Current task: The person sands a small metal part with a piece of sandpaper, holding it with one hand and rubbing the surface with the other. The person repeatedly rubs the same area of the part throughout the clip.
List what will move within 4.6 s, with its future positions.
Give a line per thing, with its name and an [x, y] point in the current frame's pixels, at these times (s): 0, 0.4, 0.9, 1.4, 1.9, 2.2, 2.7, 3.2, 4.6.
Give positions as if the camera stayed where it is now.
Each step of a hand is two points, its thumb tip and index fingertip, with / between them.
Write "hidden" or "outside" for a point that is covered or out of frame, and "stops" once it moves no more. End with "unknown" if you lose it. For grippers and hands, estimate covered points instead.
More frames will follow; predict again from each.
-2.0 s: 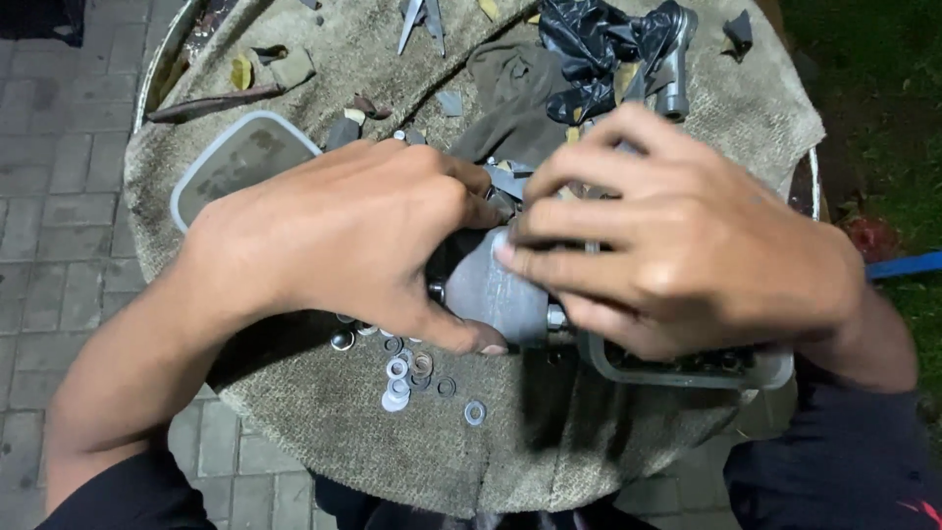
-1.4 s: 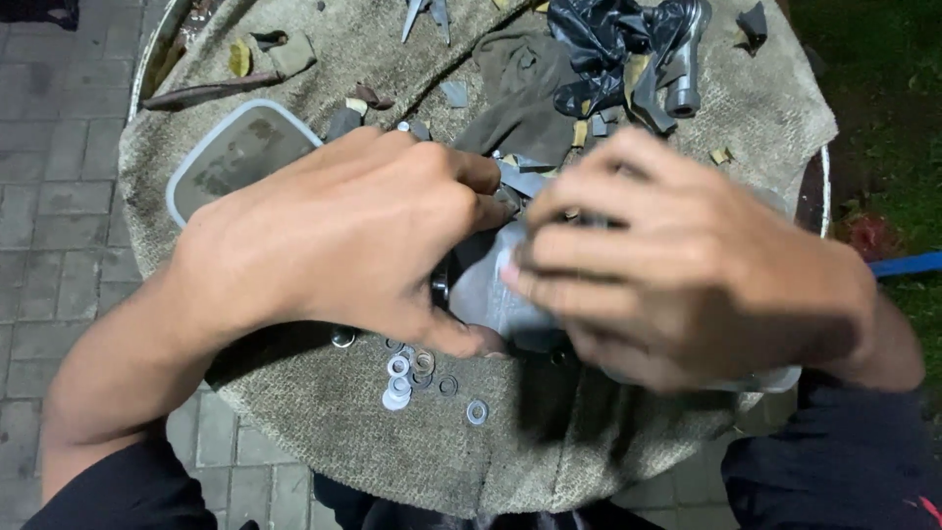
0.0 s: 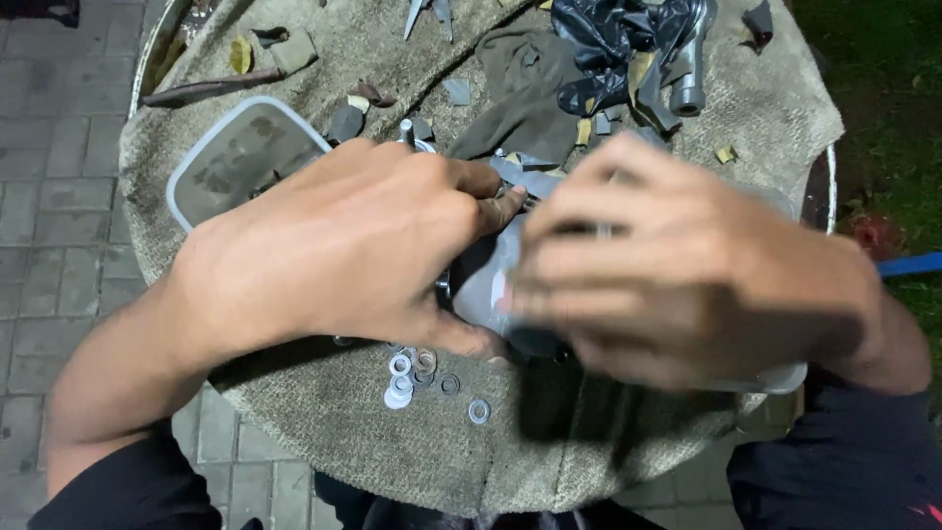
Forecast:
small silver metal washer: [503, 290] [509, 254] [507, 298] [515, 266] [525, 266] [521, 271] [519, 263] [513, 247] [512, 252]
left hand: [483, 353]/[436, 252] [490, 355]/[443, 247] [487, 356]/[460, 244] [492, 351]/[456, 248] [485, 353]/[444, 249] [489, 357]/[446, 247] [490, 355]/[445, 249] [490, 359]/[437, 249] [493, 359]/[447, 249]
right hand: [547, 336]/[511, 308] [543, 318]/[517, 296] [549, 366]/[518, 337] [556, 304]/[523, 275] [521, 266]/[536, 253] [570, 264]/[536, 254] [557, 293]/[537, 285] [541, 288]/[551, 287] [570, 297]/[518, 267]

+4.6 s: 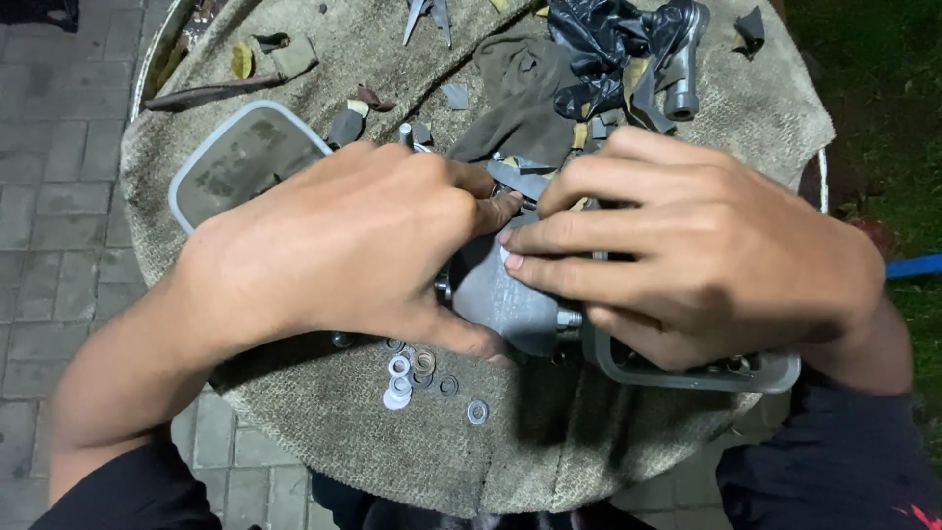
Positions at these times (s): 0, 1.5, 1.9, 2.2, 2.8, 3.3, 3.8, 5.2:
small silver metal washer: [511, 253] [510, 249] [510, 292] [509, 290] [507, 284] [504, 299] [497, 311] [501, 309]
left hand: [492, 359]/[447, 251] [488, 356]/[450, 252] [488, 356]/[436, 259] [485, 358]/[439, 259] [484, 353]/[447, 253] [482, 355]/[444, 252] [479, 358]/[426, 259] [483, 354]/[434, 256]
right hand: [568, 297]/[517, 268] [589, 301]/[511, 269] [580, 343]/[510, 310] [572, 344]/[522, 322] [585, 335]/[518, 306] [578, 359]/[521, 326] [572, 358]/[514, 345] [546, 344]/[505, 332]

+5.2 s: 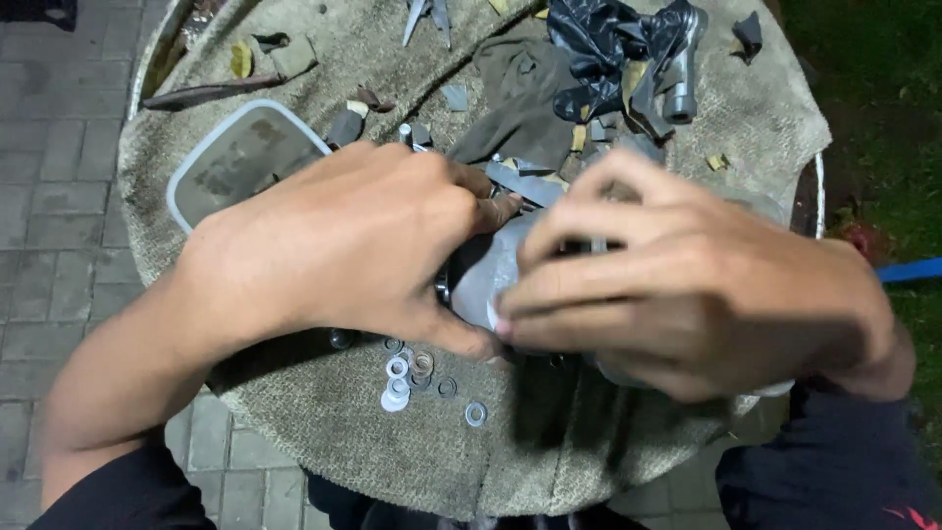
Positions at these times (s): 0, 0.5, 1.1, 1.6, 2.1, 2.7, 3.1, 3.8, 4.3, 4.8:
small silver metal washer: [499, 314] [502, 246] [498, 271] [523, 255] [513, 268] [504, 304] [503, 244] [507, 246] [509, 242] [515, 237]
left hand: [481, 358]/[432, 261] [486, 357]/[448, 255] [484, 356]/[429, 257] [486, 359]/[427, 258] [479, 356]/[436, 257] [484, 360]/[432, 262] [478, 360]/[431, 262] [485, 364]/[418, 270] [476, 359]/[411, 259] [497, 374]/[411, 270]
right hand: [543, 348]/[503, 336] [560, 298]/[507, 254] [522, 283]/[492, 256] [533, 251]/[526, 247] [536, 271]/[520, 265] [562, 352]/[519, 326] [561, 288]/[519, 282] [552, 267]/[517, 270] [541, 290]/[515, 279] [548, 284]/[511, 279]

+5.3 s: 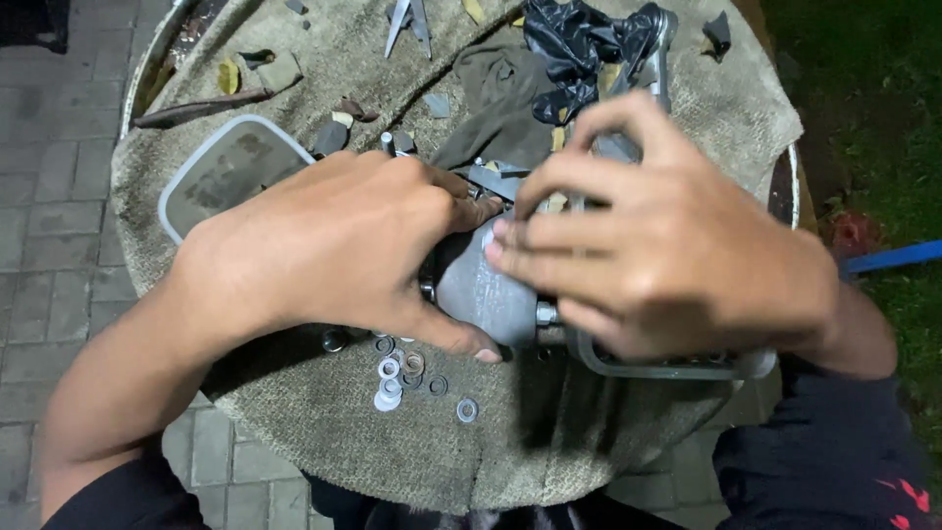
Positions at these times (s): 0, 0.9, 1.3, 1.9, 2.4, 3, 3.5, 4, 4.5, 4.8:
small silver metal washer: [495, 241] [488, 296] [488, 235] [481, 313] [482, 265] [482, 282] [493, 302] [489, 299] [477, 253] [471, 244]
left hand: [482, 364]/[413, 262] [466, 352]/[392, 272] [463, 354]/[398, 263] [466, 358]/[388, 269] [474, 356]/[422, 262] [487, 357]/[418, 270] [493, 362]/[445, 269] [499, 362]/[441, 263] [496, 361]/[436, 265] [483, 357]/[450, 241]
right hand: [525, 279]/[491, 278] [541, 308]/[487, 320] [525, 282]/[510, 286] [522, 328]/[498, 338] [522, 298]/[487, 281] [544, 319]/[496, 302] [542, 309]/[497, 315] [535, 321]/[498, 313] [523, 305]/[483, 286] [530, 305]/[479, 265]

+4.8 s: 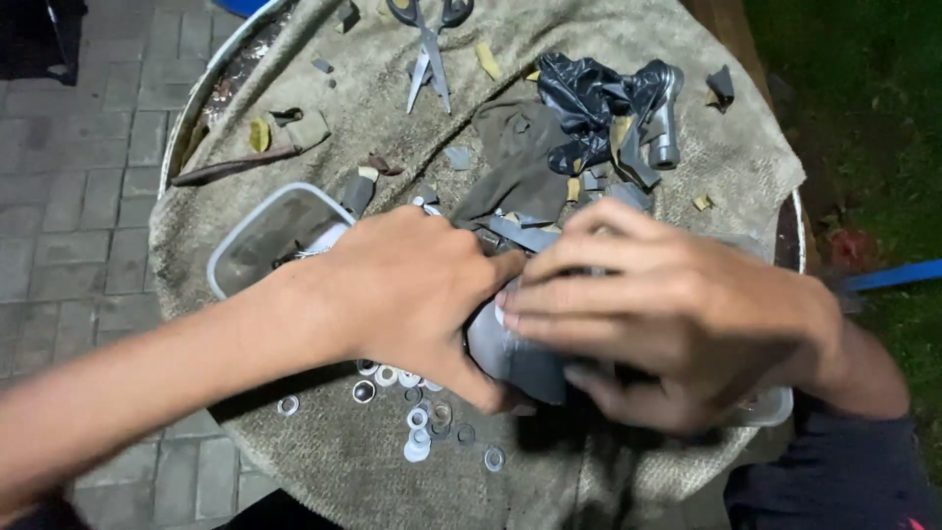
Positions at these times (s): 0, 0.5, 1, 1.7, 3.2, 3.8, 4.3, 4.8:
small silver metal washer: [506, 309] [502, 326] [512, 340] [514, 323] [523, 313] stops
left hand: [513, 409]/[475, 290] [515, 410]/[475, 301] [519, 416]/[486, 289] [497, 400]/[500, 256] [472, 367]/[482, 355] [459, 396]/[489, 348] [502, 391]/[492, 347] [506, 393]/[490, 355]
right hand: [566, 369]/[514, 328] [561, 384]/[506, 338] [569, 401]/[520, 358] [556, 378]/[525, 337] [564, 368]/[532, 324] [554, 344]/[522, 317] [543, 318]/[544, 311] [533, 339]/[535, 324]

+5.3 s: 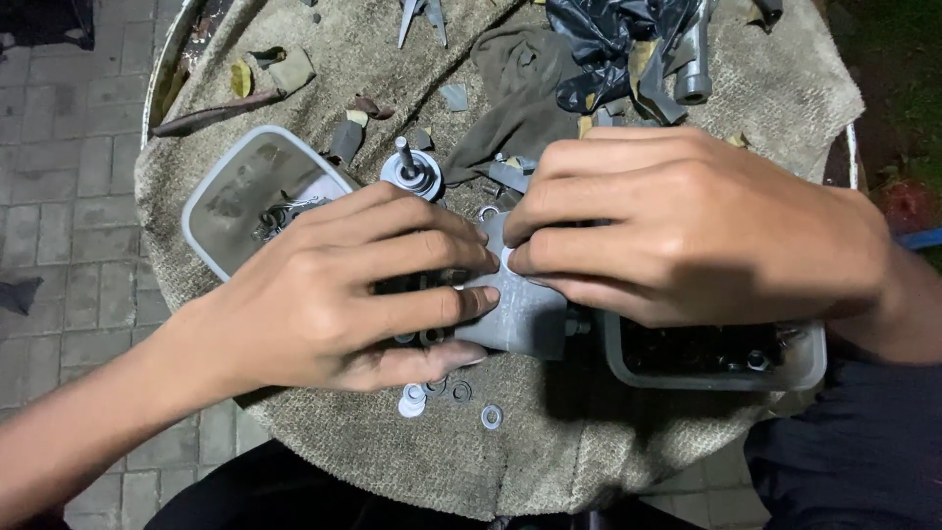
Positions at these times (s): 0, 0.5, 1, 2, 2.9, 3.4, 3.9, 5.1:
small silver metal washer: [512, 259] [520, 257] [516, 273] [521, 282] [513, 274] [513, 274] [520, 282] [519, 292]
left hand: [483, 360]/[471, 308] [492, 375]/[474, 316] [493, 378]/[467, 319] [494, 373]/[488, 282] [484, 376]/[482, 295] [485, 371]/[476, 296] [487, 370]/[473, 294] [485, 368]/[471, 290]
right hand: [528, 282]/[533, 261] [535, 277]/[536, 260] [534, 287]/[522, 294] [556, 314]/[530, 311] [553, 345]/[521, 298] [560, 318]/[526, 303] [556, 311]/[536, 311] [538, 315]/[516, 304]

